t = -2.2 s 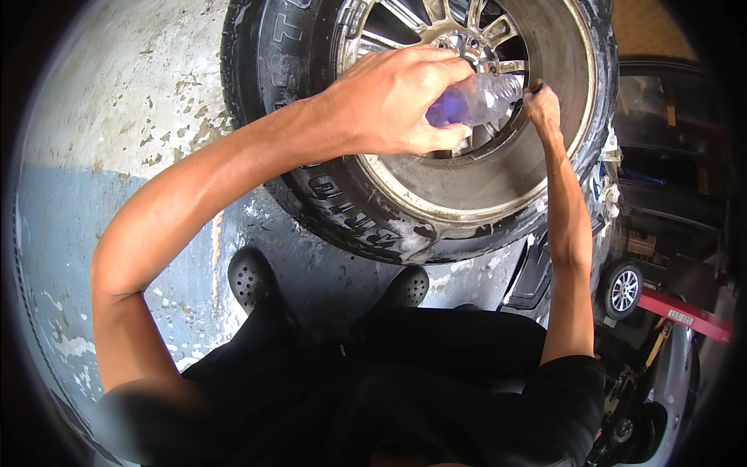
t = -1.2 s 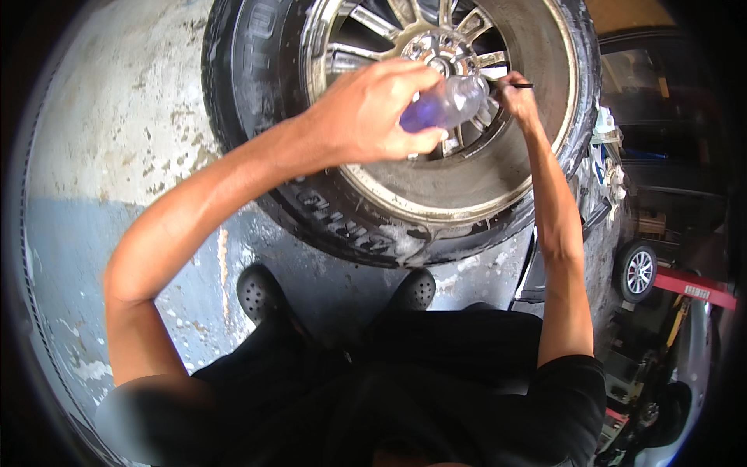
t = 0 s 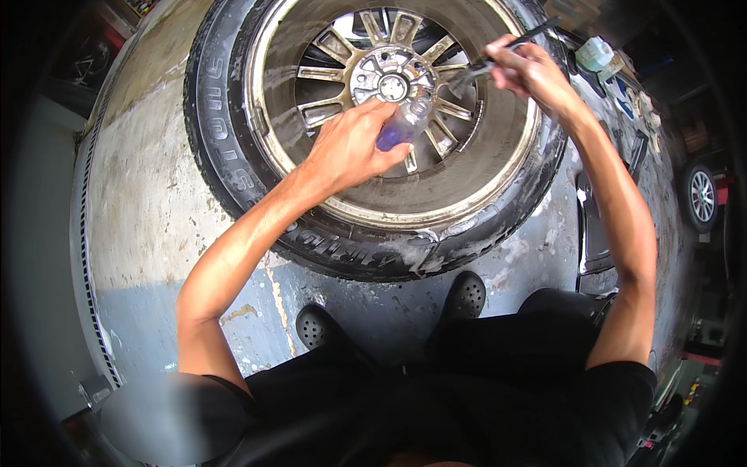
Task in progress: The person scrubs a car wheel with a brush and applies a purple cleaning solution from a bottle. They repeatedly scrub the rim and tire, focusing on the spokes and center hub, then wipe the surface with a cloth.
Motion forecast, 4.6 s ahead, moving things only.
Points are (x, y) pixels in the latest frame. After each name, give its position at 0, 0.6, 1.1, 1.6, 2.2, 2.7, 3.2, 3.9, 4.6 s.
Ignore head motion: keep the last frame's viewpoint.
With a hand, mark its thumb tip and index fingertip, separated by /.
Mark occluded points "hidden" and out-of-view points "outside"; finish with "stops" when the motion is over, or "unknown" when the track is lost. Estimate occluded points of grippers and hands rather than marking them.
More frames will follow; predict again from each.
clear bottle of purple cleaner: (404, 123) (409, 133) (427, 123) (436, 120) (444, 115) (395, 100) (374, 101) (389, 103) (391, 107)
black detailing brush: (500, 54) (493, 114) (499, 114) (500, 118) (506, 142) (487, 140) (460, 136) (456, 127) (460, 123)
left hand: (405, 147)/(394, 116) (391, 151)/(389, 123) (408, 137)/(409, 112) (410, 128)/(416, 107) (434, 138)/(432, 99) (393, 121)/(384, 75) (370, 122)/(362, 93) (384, 129)/(373, 95) (391, 135)/(379, 96)
right hand: (490, 48)/(487, 54) (492, 106)/(479, 111) (497, 106)/(486, 111) (500, 110)/(488, 116) (498, 140)/(495, 148) (476, 149)/(475, 146) (448, 138)/(446, 141) (453, 132)/(445, 130) (461, 127)/(453, 123)

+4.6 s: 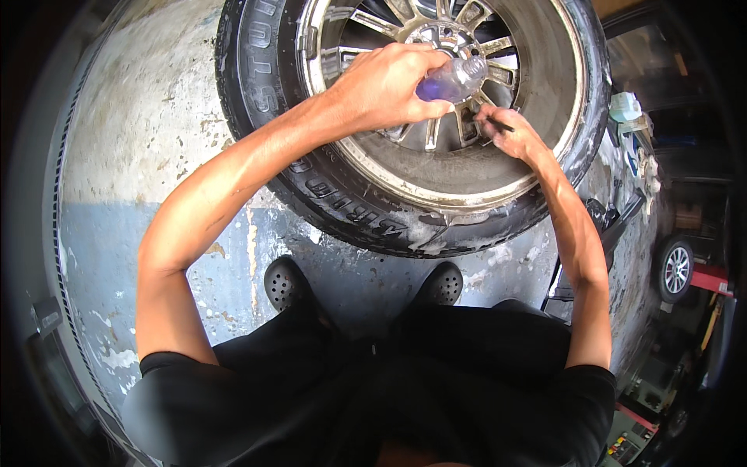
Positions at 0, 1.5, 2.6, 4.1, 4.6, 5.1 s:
clear bottle of purple cleaner: (453, 79) (474, 142) (455, 91) (436, 77) (426, 76) (423, 76)
black detailing brush: (491, 119) (529, 83) (512, 84) (481, 116) (466, 118) (451, 122)
left hand: (444, 106)/(443, 64) (466, 161)/(470, 129) (443, 116)/(439, 89) (431, 104)/(427, 75) (421, 96)/(418, 68) (423, 97)/(421, 64)
right hand: (491, 123)/(484, 117) (523, 82)/(524, 76) (498, 93)/(508, 93) (472, 122)/(476, 131) (461, 127)/(473, 138) (442, 127)/(440, 136)

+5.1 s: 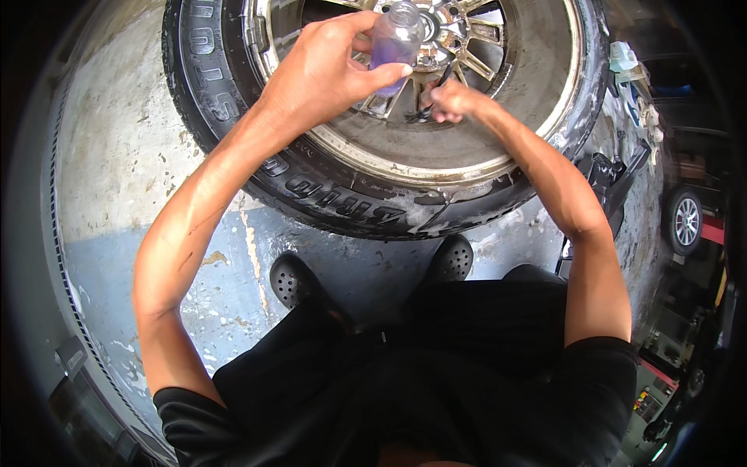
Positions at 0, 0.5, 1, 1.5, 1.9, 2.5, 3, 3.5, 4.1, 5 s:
clear bottle of purple cleaner: (394, 47) (399, 58) (400, 60) (384, 52) (392, 50) (396, 56) (395, 51) (387, 59) (386, 60) (369, 51)
black detailing brush: (438, 89) (427, 91) (446, 90) (437, 86) (447, 105) (447, 109) (448, 89) (435, 118) (443, 99) (395, 126)
left hand: (398, 70)/(390, 34) (403, 77)/(393, 45) (408, 85)/(402, 51) (394, 78)/(381, 45) (406, 70)/(394, 29) (404, 80)/(386, 39) (402, 76)/(390, 40) (394, 81)/(385, 42) (392, 84)/(383, 46) (378, 75)/(363, 37)
right hand: (429, 96)/(428, 105) (423, 95)/(435, 111) (438, 97)/(446, 113) (432, 90)/(434, 90) (438, 119)/(433, 115) (444, 115)/(439, 109) (445, 92)/(436, 85) (435, 116)/(429, 111) (442, 101)/(434, 96) (395, 130)/(388, 122)

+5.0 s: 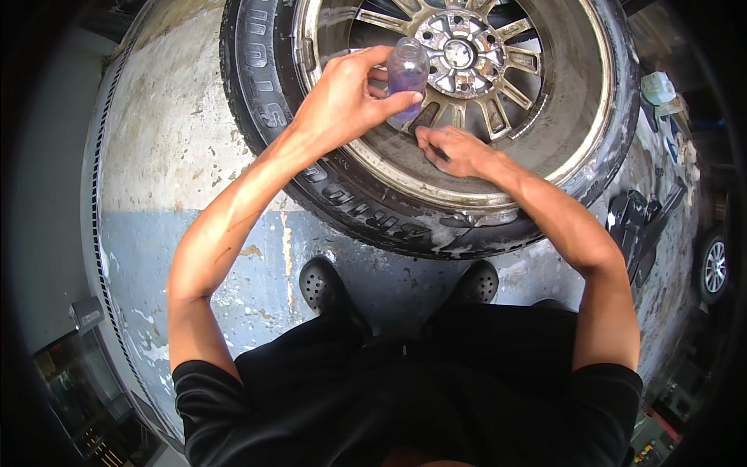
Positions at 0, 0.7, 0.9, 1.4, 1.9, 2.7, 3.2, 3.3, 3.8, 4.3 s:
clear bottle of purple cleaner: (407, 76) (405, 77) (407, 71) (402, 67) (399, 64) (423, 69) (603, 191) (608, 198) (616, 209) (621, 192)
black detailing brush: (434, 148) (434, 114) (440, 109) (429, 97) (418, 102) (478, 109) (631, 248) (630, 261) (634, 274) (632, 265)
left hand: (415, 99)/(403, 63) (413, 99)/(403, 70) (418, 91)/(411, 60) (411, 89)/(403, 64) (406, 85)/(400, 59) (428, 91)/(426, 64) (587, 199)/(606, 171) (594, 201)/(614, 182) (615, 205)/(622, 203) (626, 206)/(628, 202)
right hand: (434, 152)/(428, 144) (422, 128)/(423, 131) (424, 122)/(426, 134) (423, 118)/(418, 131) (410, 116)/(414, 129) (471, 125)/(463, 125) (649, 252)/(639, 248) (641, 269)/(637, 264) stops

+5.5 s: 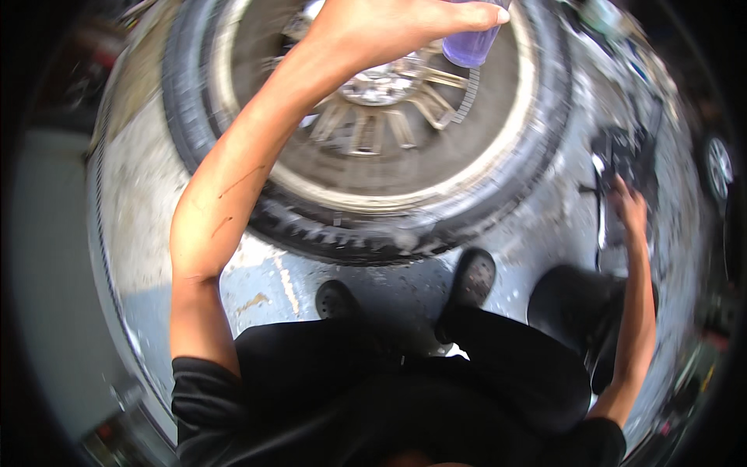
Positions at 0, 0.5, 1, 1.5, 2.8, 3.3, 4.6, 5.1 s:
clear bottle of purple cleaner: (476, 21) (134, 136) (141, 180) (147, 180) (155, 178) (153, 180) (168, 172) (172, 146)
black detailing brush: (612, 190) (390, 46) (308, 93) (302, 89) (346, 112) (343, 114) (335, 105) (318, 106)
left hand: (496, 14)/outside (138, 138)/(126, 120) (135, 187)/(122, 173) (142, 185)/(131, 169) (150, 179)/(136, 165) (148, 181)/(134, 167) (156, 176)/(145, 159) (160, 145)/(147, 129)
right hand: (617, 178)/(612, 190) (412, 26)/(397, 38) (310, 83)/(308, 94) (303, 73)/(300, 85) (331, 118)/(338, 128) (328, 115)/(338, 124) (323, 107)/(328, 120) (307, 114)/(314, 128)

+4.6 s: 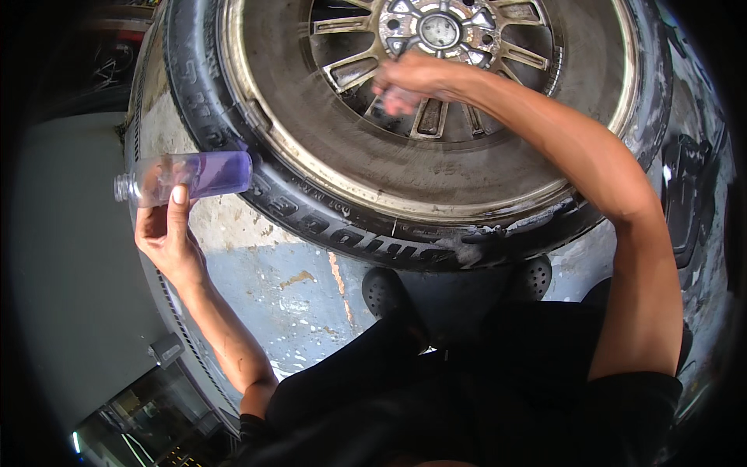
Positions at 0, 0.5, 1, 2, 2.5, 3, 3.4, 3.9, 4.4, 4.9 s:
clear bottle of purple cleaner: (187, 176) (184, 150) (176, 146) (166, 169) (180, 188) (195, 154) (199, 165) (198, 170) (195, 173) (196, 179)
black detailing brush: (389, 77) (368, 79) (433, 115) (345, 24) (351, 45) (348, 47) (338, 16) (339, 47) (341, 53) (348, 24)
left hand: (172, 185)/(158, 164) (167, 156)/(153, 134) (156, 154)/(145, 133) (152, 180)/(138, 160) (171, 200)/(152, 178) (191, 161)/(166, 140) (190, 177)/(170, 154) (191, 181)/(167, 160) (192, 187)/(166, 165) (191, 193)/(169, 171)
right hand: (375, 80)/(380, 94) (355, 89)/(364, 105) (424, 118)/(441, 129) (329, 30)/(329, 44) (333, 42)/(334, 57) (331, 53)/(333, 68) (336, 10)/(333, 14) (329, 47)/(329, 44) (334, 44)/(332, 43) (329, 24)/(330, 25)

